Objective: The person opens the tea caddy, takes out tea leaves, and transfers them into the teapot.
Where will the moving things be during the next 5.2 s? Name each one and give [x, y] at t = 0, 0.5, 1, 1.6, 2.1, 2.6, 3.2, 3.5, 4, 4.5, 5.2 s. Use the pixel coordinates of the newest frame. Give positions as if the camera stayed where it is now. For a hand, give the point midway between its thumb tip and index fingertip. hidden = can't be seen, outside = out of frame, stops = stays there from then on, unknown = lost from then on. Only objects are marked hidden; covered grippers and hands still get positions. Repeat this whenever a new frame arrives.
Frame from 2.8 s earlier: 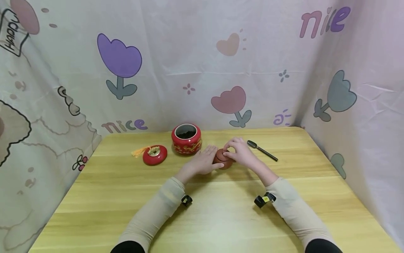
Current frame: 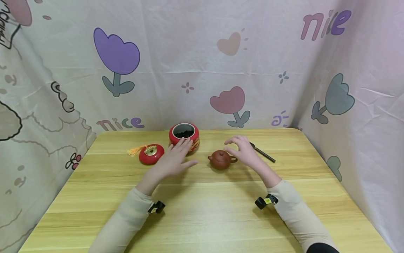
red tea caddy lid with gold tassel: [151, 154] [151, 154] [151, 154] [151, 154] [153, 154] [153, 154] [151, 152] [150, 143] [153, 132] [164, 127] [181, 128]
left hand: [191, 152] [168, 140] [153, 139] [147, 146] [145, 149] [145, 151] [142, 147] [140, 139] [143, 127] [156, 123] [173, 123]
right hand: [221, 147] [206, 143] [191, 137] [186, 132] [185, 132] unknown

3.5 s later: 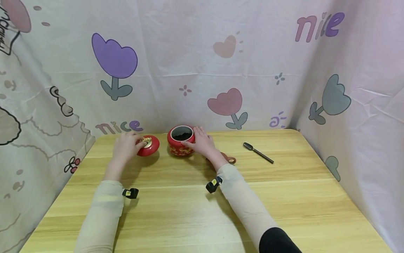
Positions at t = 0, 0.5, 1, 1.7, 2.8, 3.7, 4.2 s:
red tea caddy lid with gold tassel: [147, 145] [150, 134] [161, 129] [178, 130] [183, 132] stops
left hand: [138, 142] [141, 130] [154, 125] [171, 125] [176, 127] [176, 128] [171, 133]

